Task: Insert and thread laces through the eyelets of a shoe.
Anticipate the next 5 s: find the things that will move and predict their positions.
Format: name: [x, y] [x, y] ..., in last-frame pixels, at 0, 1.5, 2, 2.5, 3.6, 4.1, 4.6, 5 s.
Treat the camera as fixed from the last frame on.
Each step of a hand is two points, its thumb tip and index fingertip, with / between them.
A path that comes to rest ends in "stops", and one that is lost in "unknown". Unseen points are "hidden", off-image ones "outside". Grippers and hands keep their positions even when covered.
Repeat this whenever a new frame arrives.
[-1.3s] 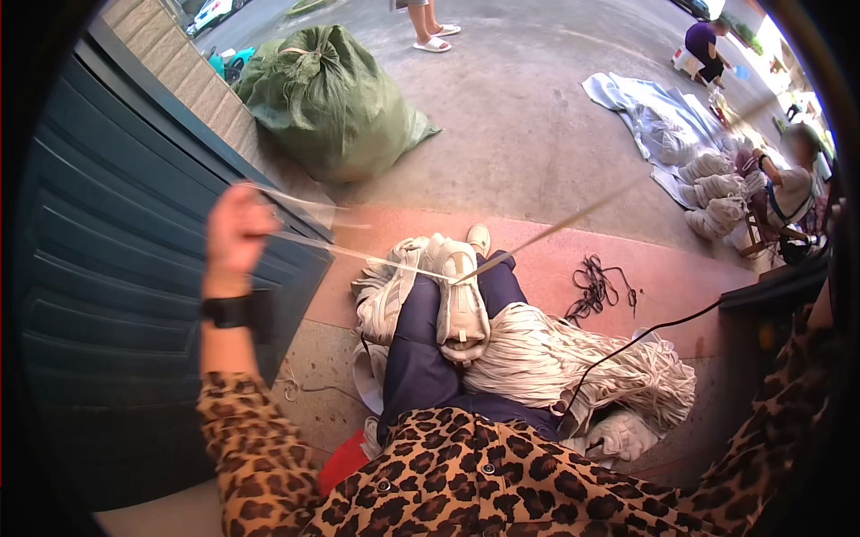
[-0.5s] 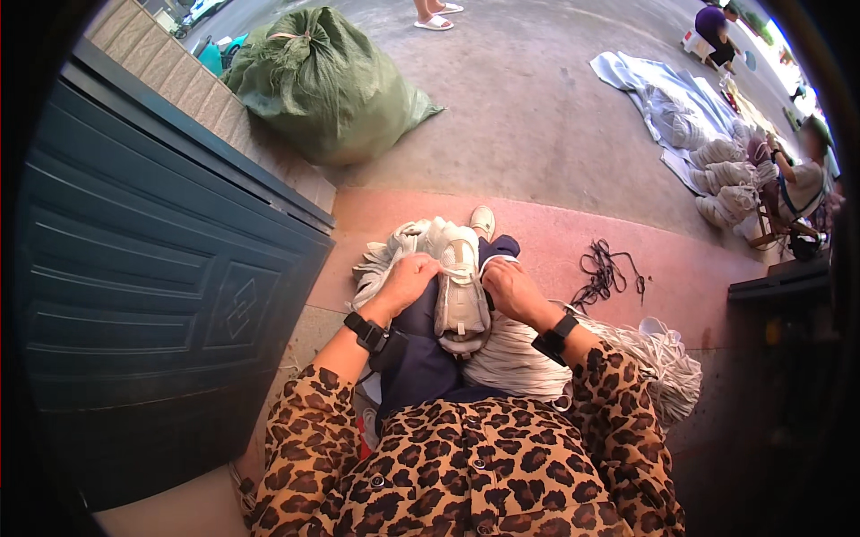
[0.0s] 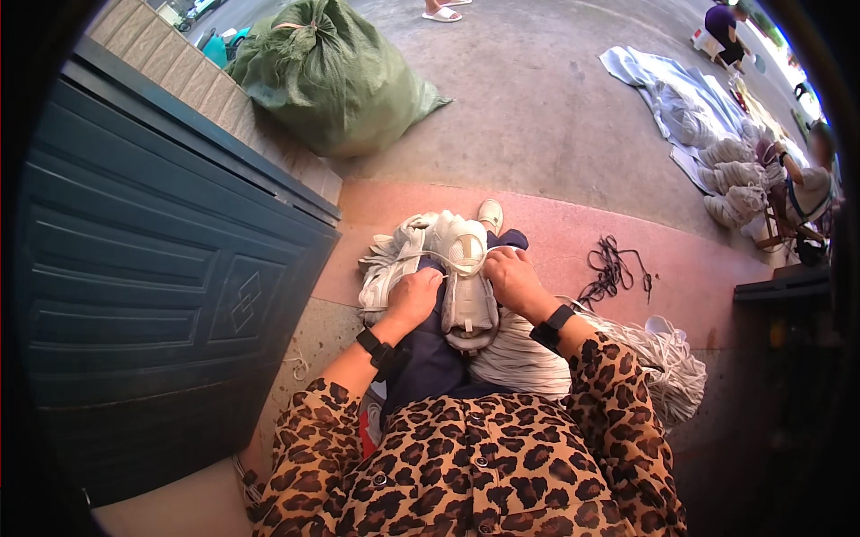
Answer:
flat beige shoelace: [465, 267] [476, 263] [480, 258] [478, 276] [468, 272] [471, 273] [478, 275] [464, 277]
left hand: [440, 275]/[437, 273] [466, 263]/[462, 259] [482, 249]/[477, 245] [457, 275]/[445, 273] [429, 249]/[428, 251] [488, 262]/[491, 249] [154, 261]/[156, 270] [386, 250]/[390, 257]
right hand: [493, 277]/[488, 273] [485, 284]/[483, 278] [499, 272]/[492, 265] [801, 199]/[797, 203] [539, 301]/[538, 314] unknown

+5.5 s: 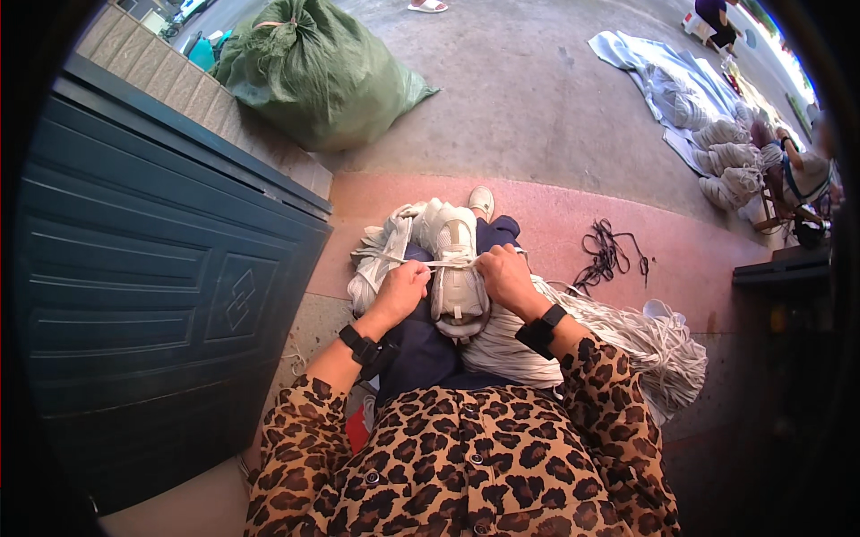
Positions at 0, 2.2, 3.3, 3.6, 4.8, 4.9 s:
flat beige shoelace: [456, 263] [468, 270] [446, 267] [438, 266] [455, 269] [455, 270]
left hand: [430, 274]/[431, 276] [442, 251]/[447, 247] [444, 251]/[445, 245] [367, 201]/[372, 215] [429, 284]/[427, 285] [430, 283]/[427, 285]

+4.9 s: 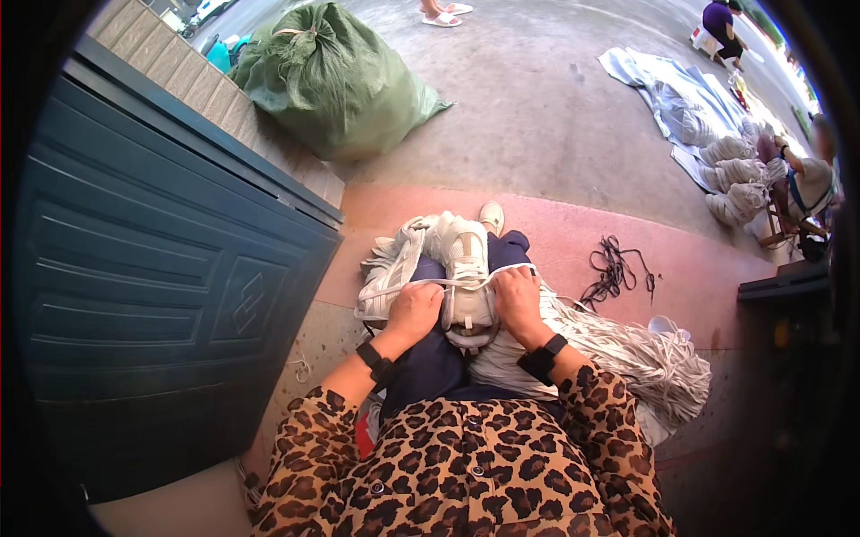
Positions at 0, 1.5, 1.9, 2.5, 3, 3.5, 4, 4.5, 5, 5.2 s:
flat beige shoelace: [466, 282] [478, 271] [487, 280] [465, 280] [462, 276] [463, 275] [468, 279] [468, 281] [471, 272] [467, 278]
left hand: [441, 295]/[438, 296] [477, 260]/[472, 256] [465, 278]/[465, 276] [468, 255]/[467, 257] [447, 275]/[449, 267] [457, 287]/[461, 280] [462, 292]/[456, 286] [464, 293]/[457, 290] [459, 292]/[455, 293] [451, 280]/[457, 269]

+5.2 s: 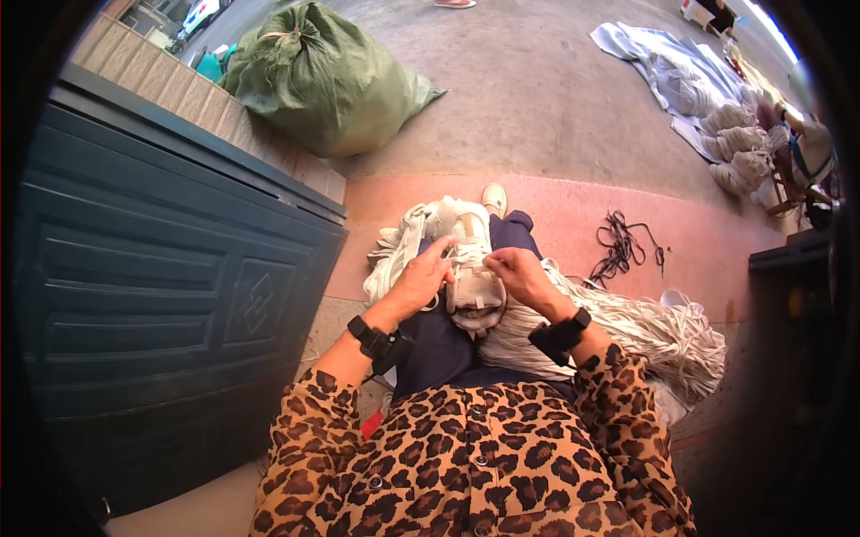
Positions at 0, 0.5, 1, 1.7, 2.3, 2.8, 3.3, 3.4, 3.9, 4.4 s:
left hand: [452, 262]/[458, 251] [461, 270]/[459, 265] [461, 266]/[458, 265] [462, 267]/[459, 268] [469, 267]/[474, 259] [479, 268]/[472, 265] [475, 261]/[469, 262] [458, 256]/[453, 257] [240, 261]/[240, 266] [355, 253]/[357, 256]
right hand: [485, 263]/[485, 265] [487, 262]/[486, 261] [483, 262]/[482, 262] [484, 261]/[482, 260] [483, 258]/[481, 261] [501, 279]/[501, 277] [491, 271]/[490, 268] [509, 274]/[503, 269] [702, 293]/[703, 299] [541, 257]/[548, 232]

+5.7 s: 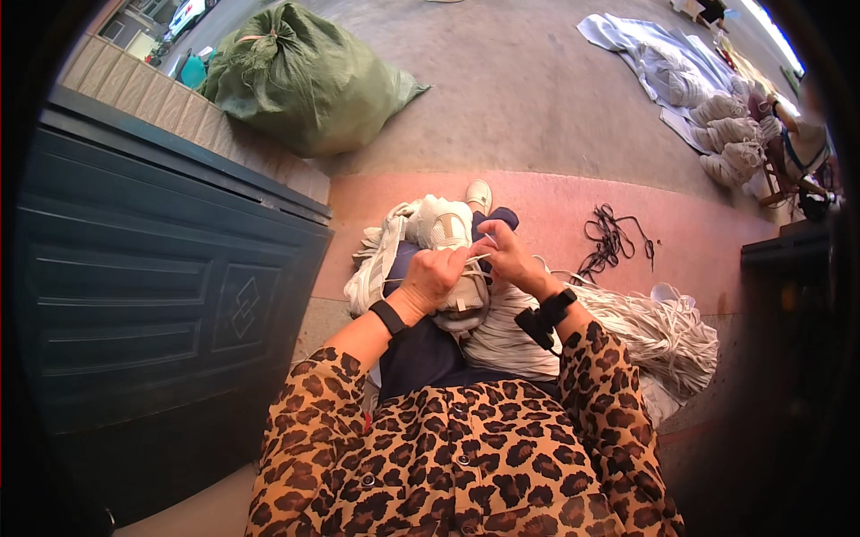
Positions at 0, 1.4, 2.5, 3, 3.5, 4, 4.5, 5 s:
flat beige shoelace: [469, 263] [450, 274] [458, 273] [458, 267] [457, 263] [462, 263] [489, 247] [481, 272]
left hand: [462, 261]/[464, 255] [229, 247]/[238, 243] [431, 289]/[430, 287] [428, 284]/[428, 282] [437, 281]/[436, 280] [448, 277]/[444, 270] [487, 249]/[487, 223] [490, 238]/[487, 218]
right hand: [477, 249]/[481, 234] [492, 256]/[500, 251] [506, 277]/[502, 273] [494, 278]/[495, 279] [489, 275]/[492, 275] [489, 282]/[493, 275] [484, 282]/[483, 275] [529, 254]/[522, 238]

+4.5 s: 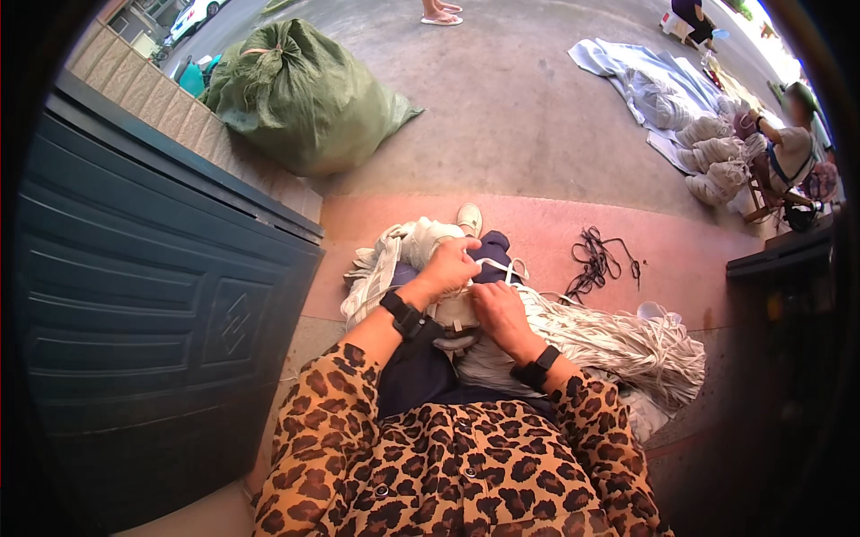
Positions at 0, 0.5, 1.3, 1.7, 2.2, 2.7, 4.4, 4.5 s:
flat beige shoelace: [481, 268] [480, 291] [445, 287] [435, 289] [441, 265] [451, 289] [457, 284] [456, 281]
left hand: [479, 271]/[479, 246] [483, 260]/[479, 240] [424, 285]/[428, 269] [425, 283]/[430, 277] [434, 263]/[443, 265] [383, 271]/[388, 278] [448, 296]/[444, 295] [443, 285]/[438, 287]
right hand: [477, 302]/[476, 295] [524, 274]/[518, 259] [445, 308]/[449, 303] [499, 230]/[509, 258] [598, 115]/[570, 134] [492, 300]/[494, 302] [481, 305]/[475, 298] [481, 303]/[475, 295]

